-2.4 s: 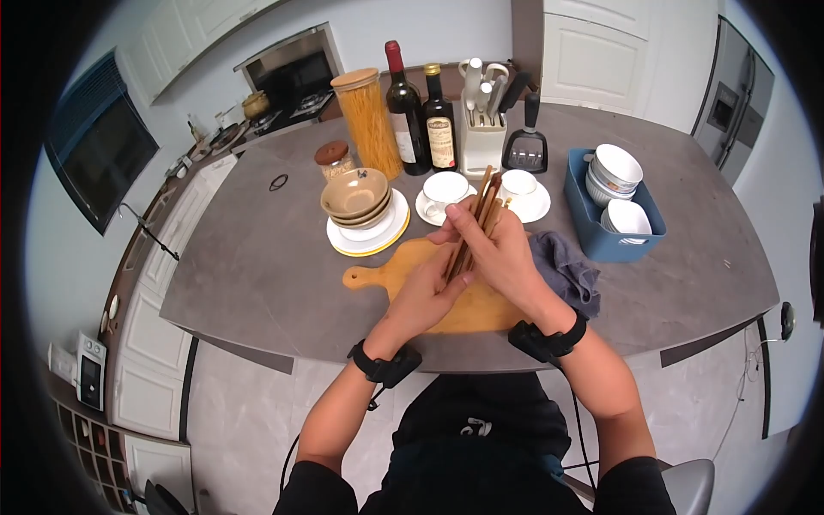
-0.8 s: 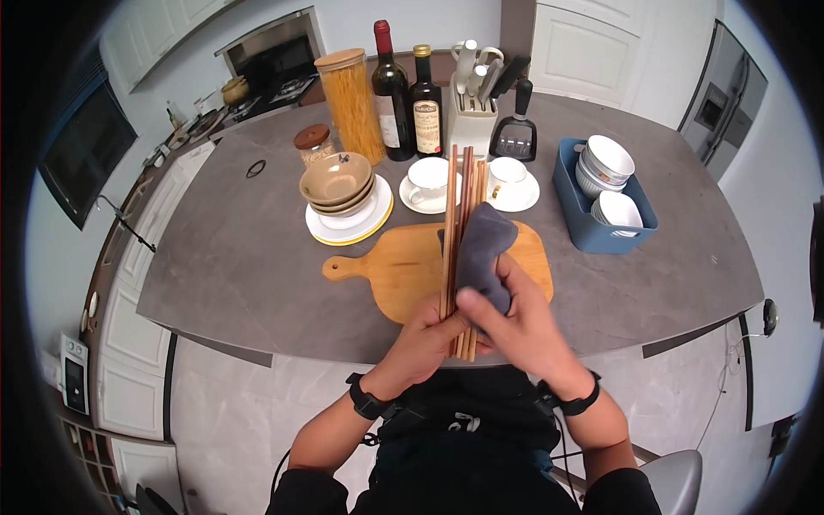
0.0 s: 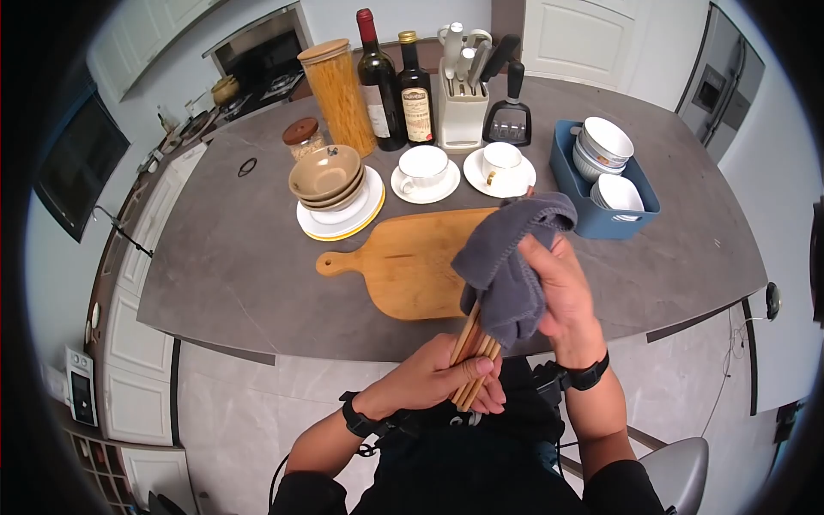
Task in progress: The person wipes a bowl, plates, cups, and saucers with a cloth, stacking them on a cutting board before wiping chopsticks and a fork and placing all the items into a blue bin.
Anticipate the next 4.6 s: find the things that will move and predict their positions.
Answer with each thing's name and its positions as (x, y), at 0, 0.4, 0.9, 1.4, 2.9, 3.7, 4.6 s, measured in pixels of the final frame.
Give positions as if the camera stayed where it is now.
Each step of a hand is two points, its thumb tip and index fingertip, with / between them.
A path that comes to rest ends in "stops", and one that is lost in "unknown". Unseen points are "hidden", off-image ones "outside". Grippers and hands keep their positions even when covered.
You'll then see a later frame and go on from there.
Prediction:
bundle of wooden chopsticks: (497, 304) (492, 315) (477, 266) (504, 269) (589, 155) (592, 163) (587, 173)
gray cloth: (509, 264) (509, 250) (487, 318) (495, 325) (475, 266) stops
left hand: (489, 365)/(502, 368) (483, 366)/(488, 375) (474, 352)/(485, 352) (433, 325)/(444, 306) (439, 224)/(442, 193) (346, 412)/(380, 385) (364, 413)/(386, 381)
right hand: (513, 236)/(497, 220) (519, 222)/(501, 205) (497, 279)/(458, 271) (474, 321)/(466, 296) (601, 198)/(616, 190) (618, 188)/(614, 195) (589, 183)/(591, 190)

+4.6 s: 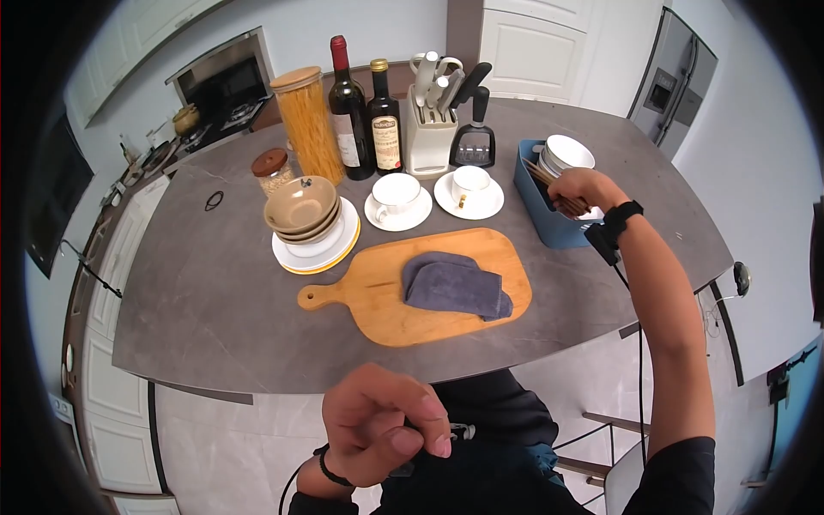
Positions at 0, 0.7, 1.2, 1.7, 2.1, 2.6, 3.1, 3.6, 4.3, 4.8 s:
bundle of wooden chopsticks: (554, 188) (551, 195) (566, 186) (550, 203) (570, 195) (559, 200) (565, 204) stops
gray cloth: (455, 286) (455, 286) (455, 286) (455, 286) (455, 286) (455, 286) (442, 284) (448, 274) (475, 259) (449, 304)
metal fork: hidden hidden hidden (525, 207) (492, 227) (442, 273) (401, 302) (437, 298) (472, 307) (460, 266)
left hand: (407, 438)/(420, 403) (440, 402)/(454, 364) (515, 269)/(526, 261) (556, 231)/(559, 243) (502, 270)/(510, 272) (452, 328)/(464, 319) (414, 352)/(419, 334) (451, 356)/(454, 332) (453, 369)/(466, 357) (439, 344)/(438, 343)
right hand: (556, 198)/(558, 204) (549, 197)/(550, 203) (545, 182)/(547, 186) (525, 212)/(520, 208) (552, 186)/(553, 196) (550, 204)/(556, 197) (456, 297)/(456, 270) (470, 257)/(446, 258) (499, 232)/(482, 227) (467, 286)/(446, 287)

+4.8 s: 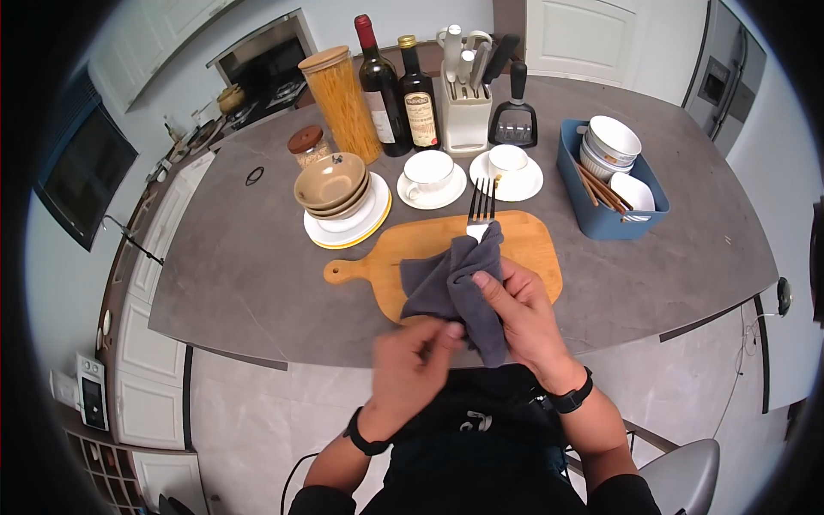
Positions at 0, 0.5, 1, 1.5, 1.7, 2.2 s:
gray cloth: (463, 290) (472, 322) (486, 269) stops
metal fork: (472, 251) (335, 267) (395, 278) (604, 157) (592, 147) hidden
left hand: (448, 330)/(449, 329) (267, 237)/(309, 217) (340, 250)/(382, 236) (410, 271)/(414, 242) (416, 283)/(416, 257) (404, 284)/(406, 267)
right hand: (477, 274)/(457, 272) (467, 314)/(469, 306) (463, 277)/(453, 261) (617, 168)/(614, 167) (599, 163)/(604, 168) (588, 180)/(588, 182)

